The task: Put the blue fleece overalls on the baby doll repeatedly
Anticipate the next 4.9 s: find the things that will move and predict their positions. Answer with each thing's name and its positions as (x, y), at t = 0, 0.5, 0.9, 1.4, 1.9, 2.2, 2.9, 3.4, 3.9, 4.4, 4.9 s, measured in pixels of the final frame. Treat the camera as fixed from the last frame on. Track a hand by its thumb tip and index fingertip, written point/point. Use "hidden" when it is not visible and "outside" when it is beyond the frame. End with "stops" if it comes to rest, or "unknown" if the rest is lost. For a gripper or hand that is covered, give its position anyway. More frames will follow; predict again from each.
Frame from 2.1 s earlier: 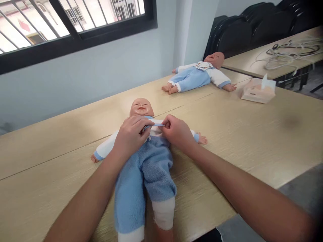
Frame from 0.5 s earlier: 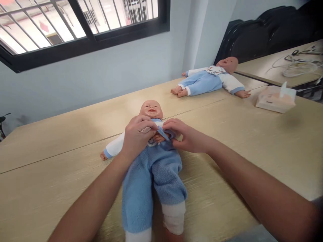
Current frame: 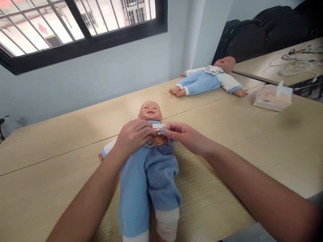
baby doll in white top: (149, 148) (150, 147) (152, 148) (153, 149) (158, 151) (153, 148) (153, 147) (154, 146) (153, 147) (155, 147) (156, 147)
blue fleece overalls: (148, 167) (150, 167) (151, 168) (154, 169) (156, 176) (147, 167) stops
left hand: (152, 132)/(155, 133) (167, 142)/(160, 133) (169, 153)/(170, 140) (187, 159)/(183, 151) (168, 156)/(171, 148) (135, 122)/(135, 113) (142, 128)/(142, 120) (145, 131)/(144, 122) (148, 135)/(148, 125) (148, 135)/(148, 125) (149, 137)/(150, 127)
right hand: (163, 130)/(165, 137) (166, 134)/(170, 140) (177, 126)/(181, 133) (170, 122)/(175, 127) (172, 123)/(168, 126) (171, 139)/(167, 139) (173, 131)/(172, 130) (173, 125)/(165, 129) (170, 133)/(169, 132) (178, 128)/(176, 132) (173, 129)/(174, 130)

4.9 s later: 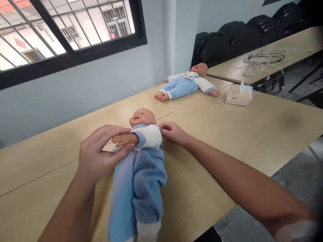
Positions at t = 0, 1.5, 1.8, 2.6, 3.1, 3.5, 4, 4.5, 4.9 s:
baby doll in white top: (141, 151) (146, 155) (144, 160) (148, 159) (147, 158) (148, 154) (147, 157) (146, 152) (147, 144)
blue fleece overalls: (138, 171) (144, 175) (140, 182) (146, 180) (145, 181) (148, 168) (148, 175) (148, 167) (151, 164)
left hand: (131, 141)/(130, 133) (168, 159)/(166, 147) (176, 175)/(181, 168) outside outside outside (142, 240)/(126, 210) (156, 239)/(142, 205) (121, 153)/(116, 140)
right hand: (157, 132)/(159, 132) (170, 145)/(171, 145) (168, 223)/(165, 218) outside (175, 225)/(177, 233) (169, 144)/(166, 145) (161, 229)/(162, 190) (166, 201)/(156, 175) (154, 130)/(154, 121)

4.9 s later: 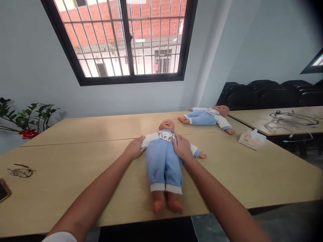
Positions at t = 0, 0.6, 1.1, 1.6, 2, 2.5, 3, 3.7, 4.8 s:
left hand: (146, 145)/(146, 136) (157, 155)/(162, 144) (137, 147)/(137, 140) (154, 173)/(162, 160) (157, 188)/(164, 178) (150, 173)/(154, 171) (161, 187)/(170, 177) (139, 156)/(142, 154) (132, 152)/(131, 147)
right hand: (173, 139)/(175, 134) (168, 147)/(165, 137) (184, 145)/(184, 139) (169, 152)/(165, 140) (168, 156)/(166, 156) (170, 149)/(169, 137) (168, 147)/(167, 137) (180, 146)/(176, 143) (165, 160)/(163, 160)

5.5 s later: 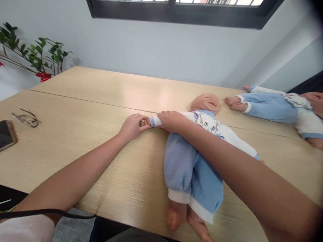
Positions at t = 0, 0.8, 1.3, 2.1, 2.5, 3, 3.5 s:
baby doll in white top: (201, 138) (199, 140) (200, 138) (199, 136) (205, 139) (206, 138) (208, 138)
blue fleece overalls: (194, 157) (194, 157) (194, 157) (196, 156) (202, 160) (203, 157) (199, 150)
left hand: (150, 126)/(149, 119) (151, 127)/(148, 121) (163, 117)/(166, 114) (193, 112)/(191, 113) (192, 126)/(187, 125) (193, 125)/(193, 121) (228, 214)/(221, 193)
right hand: (159, 125)/(161, 119) (239, 138)/(234, 132) (224, 125)/(216, 124) (223, 123)/(220, 126) (223, 136)/(226, 143) (224, 142)/(224, 144) (213, 143)/(213, 129)

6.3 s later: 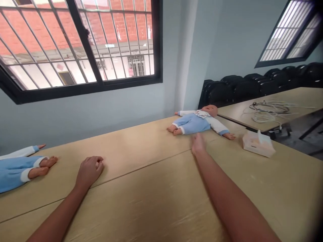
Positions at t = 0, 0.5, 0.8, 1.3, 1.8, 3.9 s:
baby doll in white top: (200, 120) (200, 119) (199, 121) (189, 130) (169, 162) (148, 207)
blue fleece overalls: (193, 124) (194, 123) (192, 124) (184, 135) (164, 174) (144, 217)
left hand: (101, 163)/(102, 162) (100, 161)/(99, 161) (99, 162)/(99, 162) (99, 165)/(100, 163) (98, 176)/(101, 173) unknown

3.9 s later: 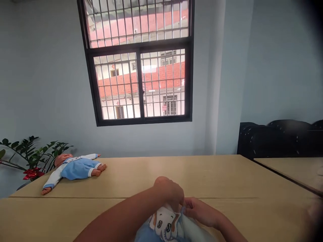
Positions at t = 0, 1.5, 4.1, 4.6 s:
baby doll in white top: (164, 225) (155, 219) (154, 210) (161, 206)

